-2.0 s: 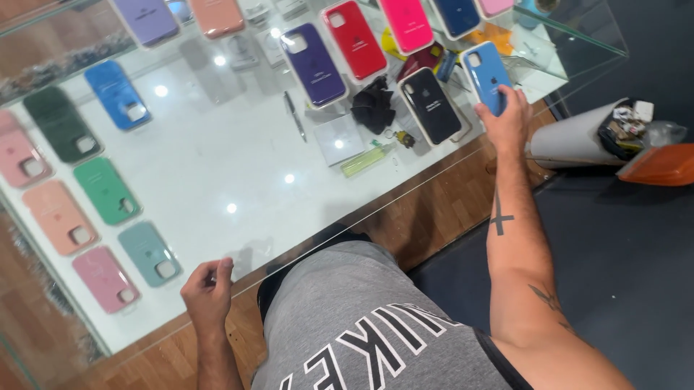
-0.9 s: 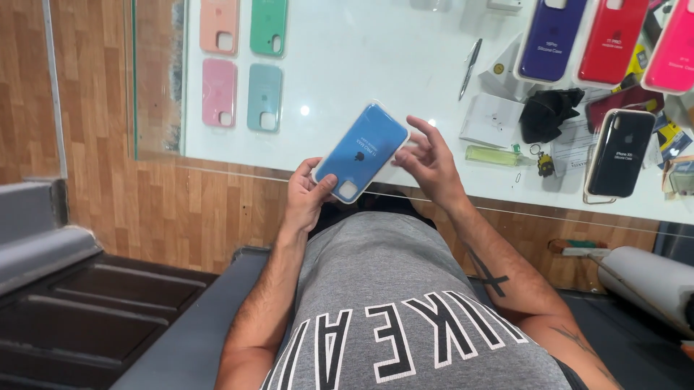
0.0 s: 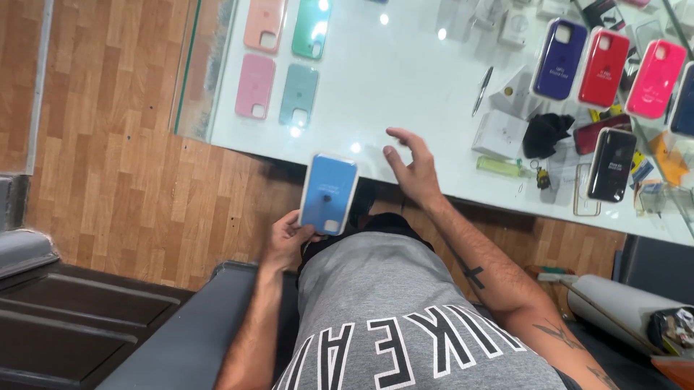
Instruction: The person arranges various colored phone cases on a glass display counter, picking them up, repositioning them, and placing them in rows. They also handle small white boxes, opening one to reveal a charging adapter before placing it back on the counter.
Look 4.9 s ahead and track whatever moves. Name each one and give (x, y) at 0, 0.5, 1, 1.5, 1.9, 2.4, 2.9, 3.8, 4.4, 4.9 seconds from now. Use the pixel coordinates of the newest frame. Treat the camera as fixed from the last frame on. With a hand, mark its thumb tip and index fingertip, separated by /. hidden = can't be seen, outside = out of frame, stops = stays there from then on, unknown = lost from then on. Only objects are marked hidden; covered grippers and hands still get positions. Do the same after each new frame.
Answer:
light blue phone case: (329, 195) (322, 205) (357, 114) (361, 97) (362, 90) (363, 49) (365, 40) (366, 48) stops
left hand: (316, 224)/(314, 210) (309, 232)/(307, 221) (352, 140)/(341, 131) (351, 128)/(337, 120) (380, 149)/(367, 120) (383, 111)/(368, 77) (384, 100)/(371, 68) (377, 172)/(370, 140) (373, 204)/(375, 192) (454, 195)/(455, 175)
right hand: (384, 149)/(389, 128) (402, 161)/(400, 152) (405, 167)/(402, 155) (407, 169)/(404, 156) (405, 166)/(401, 151) (403, 163)/(400, 147) (404, 160)/(400, 145) (405, 163)/(403, 148) (526, 174)/(530, 166) outside

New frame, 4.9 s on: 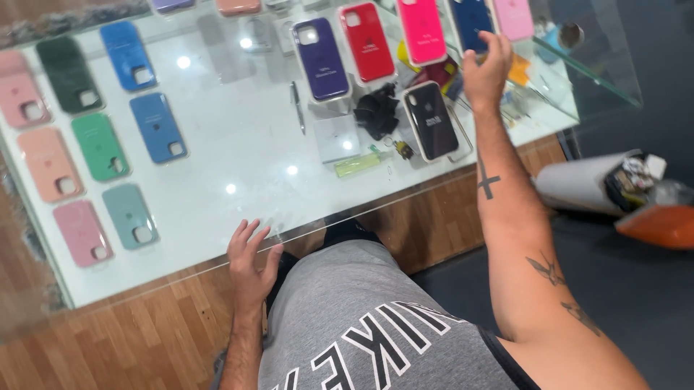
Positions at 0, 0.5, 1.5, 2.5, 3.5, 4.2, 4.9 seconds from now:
navy blue phone case: (473, 22) (476, 13) (214, 236) (201, 299) (185, 201) (189, 193) (191, 189)
left hand: (280, 247)/(269, 230) (278, 240)/(270, 229) (198, 236)/(196, 226) (200, 324)/(196, 325) (193, 231)/(174, 237) (215, 216)/(195, 207) (219, 215)/(196, 204)
right hand: (470, 52)/(478, 34) (463, 43)/(483, 32) (232, 256)/(236, 221) (204, 240)/(197, 230) (225, 244)/(222, 240) stops

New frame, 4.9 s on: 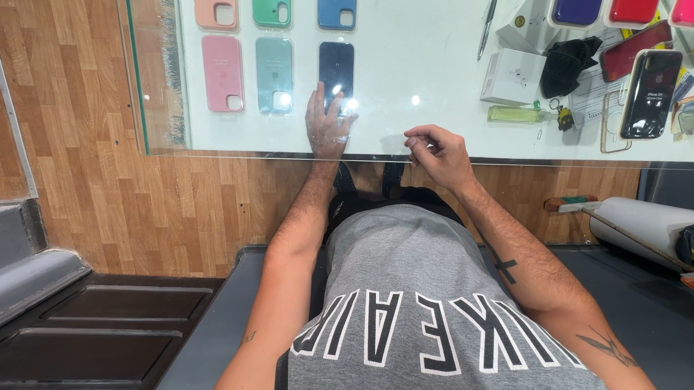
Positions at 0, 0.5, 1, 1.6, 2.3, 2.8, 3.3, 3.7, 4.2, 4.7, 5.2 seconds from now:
purple phone case: (576, 12) (576, 12) (576, 12) outside (539, 49) (506, 147) (418, 196) (391, 161) (420, 78) (437, 71) outside
left hand: (357, 115)/(341, 94) (360, 130)/(338, 102) (408, 203)/(405, 188) (478, 136)/(468, 132) (485, 153)/(478, 156) (446, 169)/(443, 166) (390, 216)/(385, 199) (376, 189)/(369, 179) (402, 114)/(391, 106) (428, 130)/(420, 117) (449, 47)/(429, 5)
right hand: (411, 141)/(408, 135) (415, 142)/(409, 136) (471, 117)/(468, 106) (555, 17)/outside (527, 90)/(561, 34) (519, 150)/(504, 113) (501, 160)/(500, 133) (515, 144)/(516, 123) (513, 143)/(510, 133) (518, 135)/(515, 126) (513, 134)/(509, 127)

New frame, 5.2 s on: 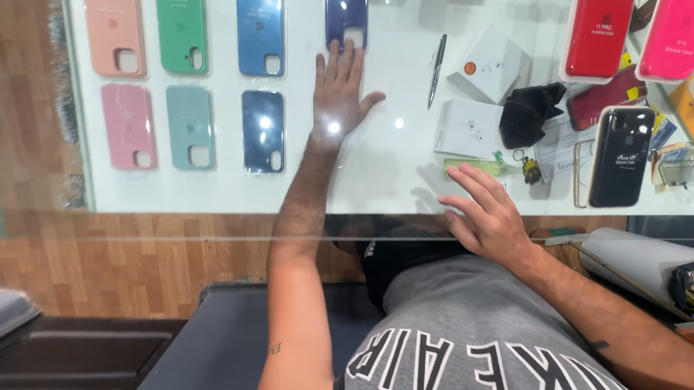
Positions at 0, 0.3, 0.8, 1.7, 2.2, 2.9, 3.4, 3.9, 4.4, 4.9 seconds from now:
purple phone case: (347, 23) outside outside outside outside stops
white earbuds box: (468, 129) (468, 129) (468, 129) (468, 129) (468, 129) (468, 129) (467, 132) (398, 190) (416, 280) (519, 316)
left hand: (387, 94)/(361, 48) (388, 46)/outside (388, 25)/outside (390, 29)/outside (383, 197)/(380, 190) (418, 189)/(418, 182) (445, 171)/(427, 142) (378, 201)/(358, 187) (395, 303)/(385, 259) (467, 325)/(455, 265)
right hand: (448, 209)/(443, 201) (445, 203)/(436, 192) (445, 201)/(436, 187) (445, 198)/(438, 184) (469, 203)/(466, 189) (490, 266)/(479, 263) (488, 172)/(487, 155) (439, 205)/(431, 192) (439, 285)/(431, 249) (517, 321)/(510, 266)

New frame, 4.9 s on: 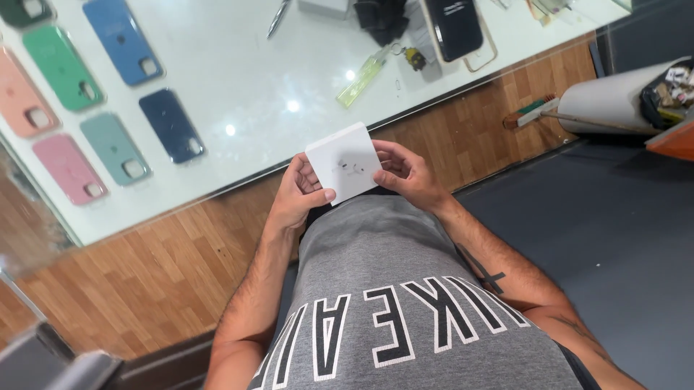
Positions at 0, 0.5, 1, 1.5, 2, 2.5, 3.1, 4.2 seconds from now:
white earbuds box: (344, 165) (497, 83) outside outside outside stops
small yellow-green spray bottle: (361, 81) (361, 81) (361, 81) (361, 81) (361, 81) (391, 106) (525, 22) (517, 13)
left hand: (341, 195)/(325, 157) (416, 137)/(403, 115) (430, 126)/(422, 121) (412, 141)/(399, 138) (364, 99)/(347, 87) (392, 121)/(386, 106) (424, 121)/(419, 106) (364, 18)/(309, 2)
right hand: (372, 175)/(367, 140) (524, 95)/(528, 65) outside outside (621, 73)/(640, 58) (446, 121)/(440, 109) (515, 41)/(534, 21) (505, 135)/(499, 124)

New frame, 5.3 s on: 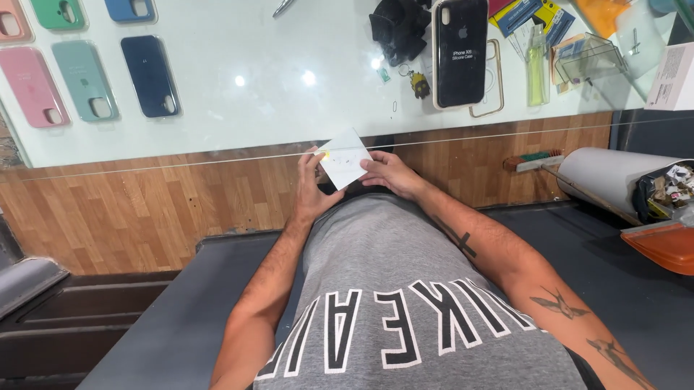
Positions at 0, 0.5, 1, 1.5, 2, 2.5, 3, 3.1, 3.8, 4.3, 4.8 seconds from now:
white earbuds box: (672, 82) (672, 82) (672, 82) (672, 82) outside (558, 105) (447, 138) (454, 143) (513, 100) (515, 98) (527, 108)
white earbuds box with round sticker: (345, 159) (409, 180) (484, 153) (442, 98) (417, 104) (379, 113) (387, 145) (390, 139) (397, 174) (395, 171) (394, 165)
left hand: (348, 187)/(323, 152) (384, 215)/(380, 146) (466, 172)/(468, 113) (443, 106)/(437, 78) (394, 119)/(405, 80) (354, 124)/(380, 85) (348, 125)/(364, 104) (357, 118)/(379, 101) (377, 146)/(404, 136) (370, 146)/(399, 131) (364, 138)/(393, 128)
right hand: (360, 161)/(360, 156) (416, 204)/(410, 178) (510, 174)/(514, 133) (661, 84)/outside (677, 84)/outside (546, 171)/(638, 74) (459, 192)/(474, 88) (468, 198)/(491, 92) (497, 169)/(568, 58) (503, 163)/(587, 46) (516, 170)/(616, 58)

